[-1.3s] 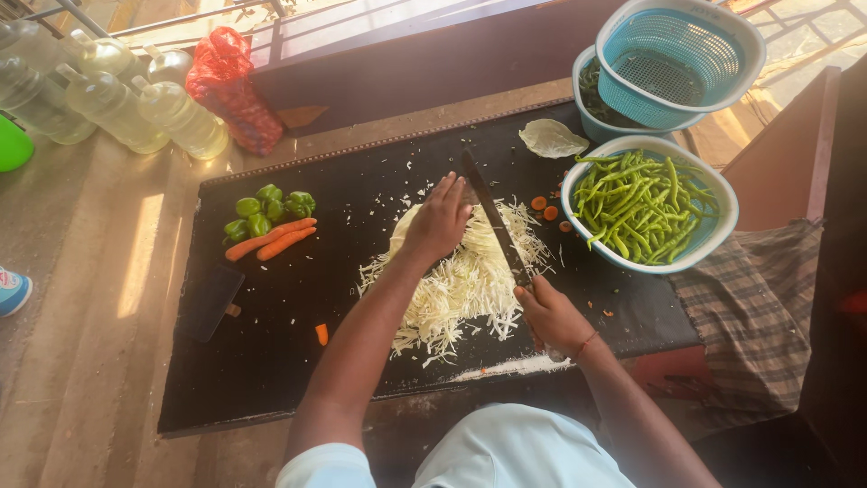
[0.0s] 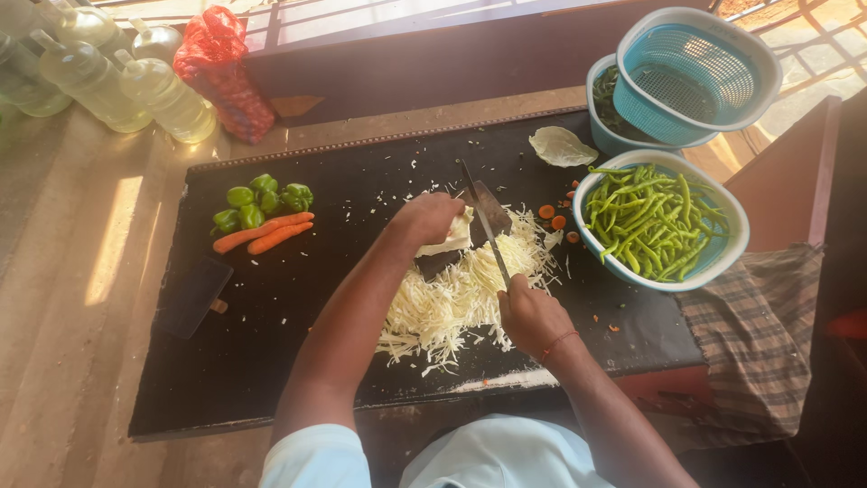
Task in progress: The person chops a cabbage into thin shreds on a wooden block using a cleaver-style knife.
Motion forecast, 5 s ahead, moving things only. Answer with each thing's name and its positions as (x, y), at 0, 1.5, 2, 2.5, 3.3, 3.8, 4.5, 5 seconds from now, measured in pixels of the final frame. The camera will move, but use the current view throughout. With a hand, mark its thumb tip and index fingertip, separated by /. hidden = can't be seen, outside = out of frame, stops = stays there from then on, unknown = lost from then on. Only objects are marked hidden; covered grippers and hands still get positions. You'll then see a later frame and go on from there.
long steel knife: (488, 232) (470, 218) (470, 215) (457, 210) (450, 201) (460, 210) (453, 225) (453, 222)
left hand: (445, 226)/(457, 213) (442, 217)/(451, 209) (448, 210)/(450, 201) (441, 226)/(448, 212) (440, 220)/(447, 203) (443, 221)/(445, 199) (431, 235)/(438, 214) (429, 225)/(437, 209)
right hand: (501, 294)/(516, 299) (487, 264)/(503, 270) (486, 266)/(495, 268) (471, 261)/(484, 265) (475, 258)/(487, 261) (479, 250)/(493, 260) (478, 277)/(495, 279) (477, 271)/(494, 275)

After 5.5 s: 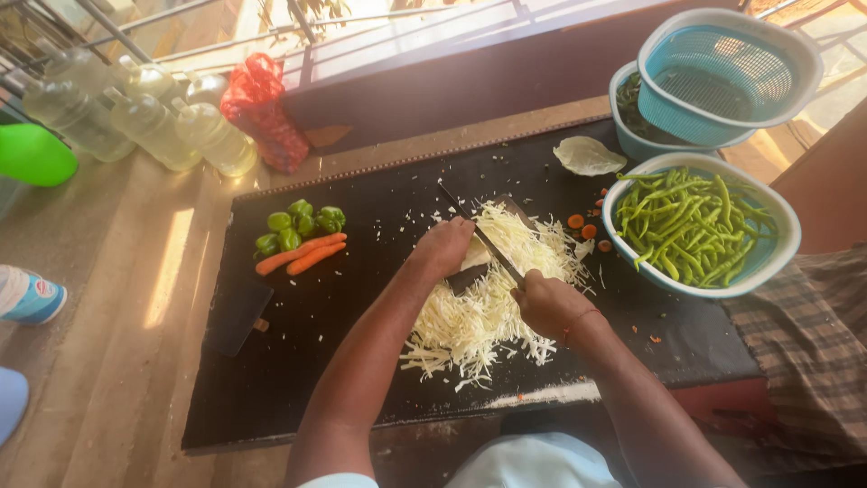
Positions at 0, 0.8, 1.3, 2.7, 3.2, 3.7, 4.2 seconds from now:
long steel knife: (486, 241) (474, 218) (470, 222) (480, 227) (481, 229) (478, 236) (477, 238)
right hand: (513, 285)/(529, 290) (499, 266)/(514, 275) (494, 272)/(508, 279) (505, 281)/(521, 286) (503, 284)/(519, 289) (505, 291)/(522, 297) (501, 291)/(517, 300)

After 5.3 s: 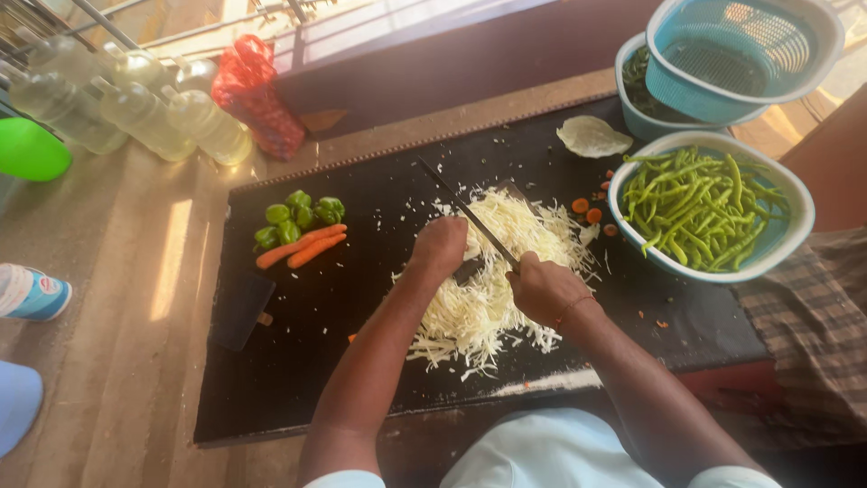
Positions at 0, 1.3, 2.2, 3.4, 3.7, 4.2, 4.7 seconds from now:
long steel knife: (474, 220) (464, 241) (464, 231) (460, 239) stops
right hand: (510, 280)/(526, 286) (494, 284)/(509, 296) (497, 275)/(513, 282) (491, 282)/(500, 286) (488, 278)/(499, 289) (493, 281)/(498, 290) (485, 280)/(499, 285)

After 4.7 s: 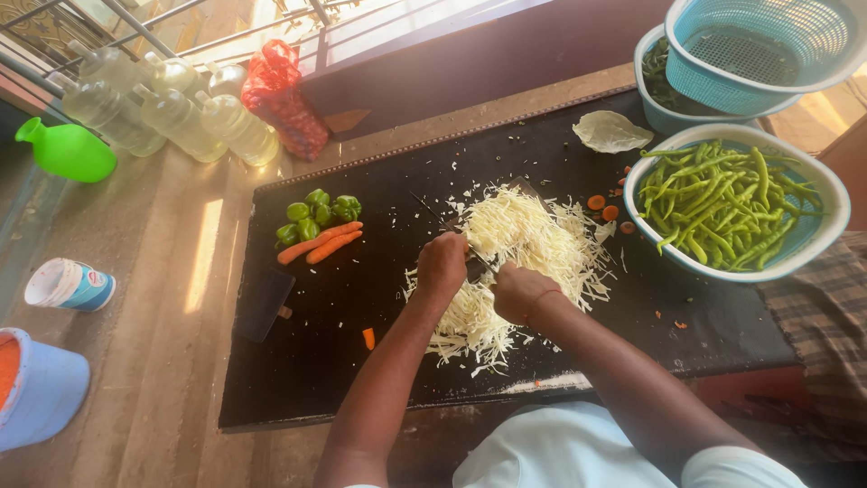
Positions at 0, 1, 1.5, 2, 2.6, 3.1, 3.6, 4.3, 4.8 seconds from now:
long steel knife: (467, 247) (465, 244) (557, 196) (490, 251) (458, 243) (465, 228) (504, 211) (503, 227) (520, 230)
pile of shredded cabbage: (508, 262) (508, 262) (522, 280) (485, 280) (460, 281) (495, 298) stops
left hand: (464, 253)/(462, 255) (461, 254)/(460, 253) (506, 259)/(459, 224) (474, 261)/(433, 226) (405, 252)/(391, 215) (408, 244)/(402, 211) (477, 243)/(462, 217) (456, 241)/(478, 220) (490, 238)/(490, 211)
right hand: (492, 283)/(507, 288) (494, 286)/(508, 292) (578, 241)/(595, 246) (503, 279)/(523, 295) (474, 282)/(498, 290) (496, 273)/(522, 283) (528, 260)/(553, 269) (532, 278)/(553, 287) (542, 273)/(564, 278)

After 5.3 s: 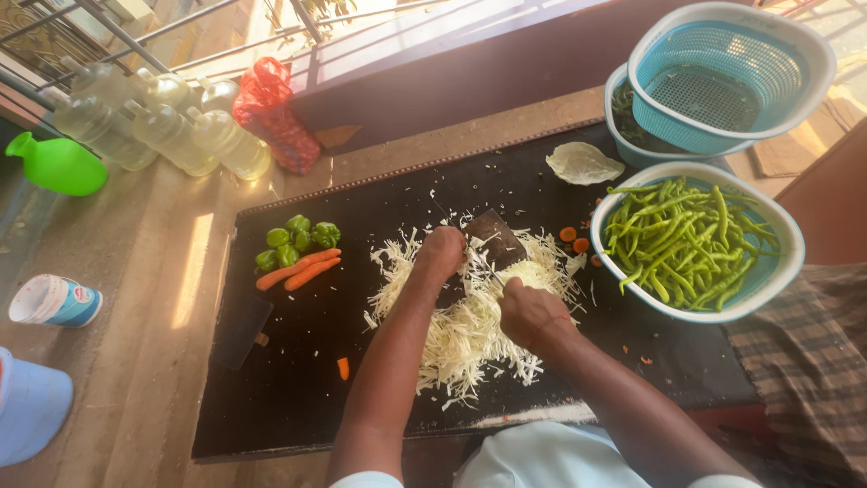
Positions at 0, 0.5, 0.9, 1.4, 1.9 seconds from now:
long steel knife: (478, 255) (483, 273) (474, 274) (470, 256) (515, 228)
left hand: (461, 255)/(460, 249) (456, 251)/(455, 247) (449, 258)/(450, 256) (447, 262)/(446, 252) (456, 229)/(452, 207)
right hand: (505, 297)/(517, 302) (501, 305)/(517, 310) (492, 310)/(505, 312) (507, 305)/(522, 312) (545, 290)/(564, 303)

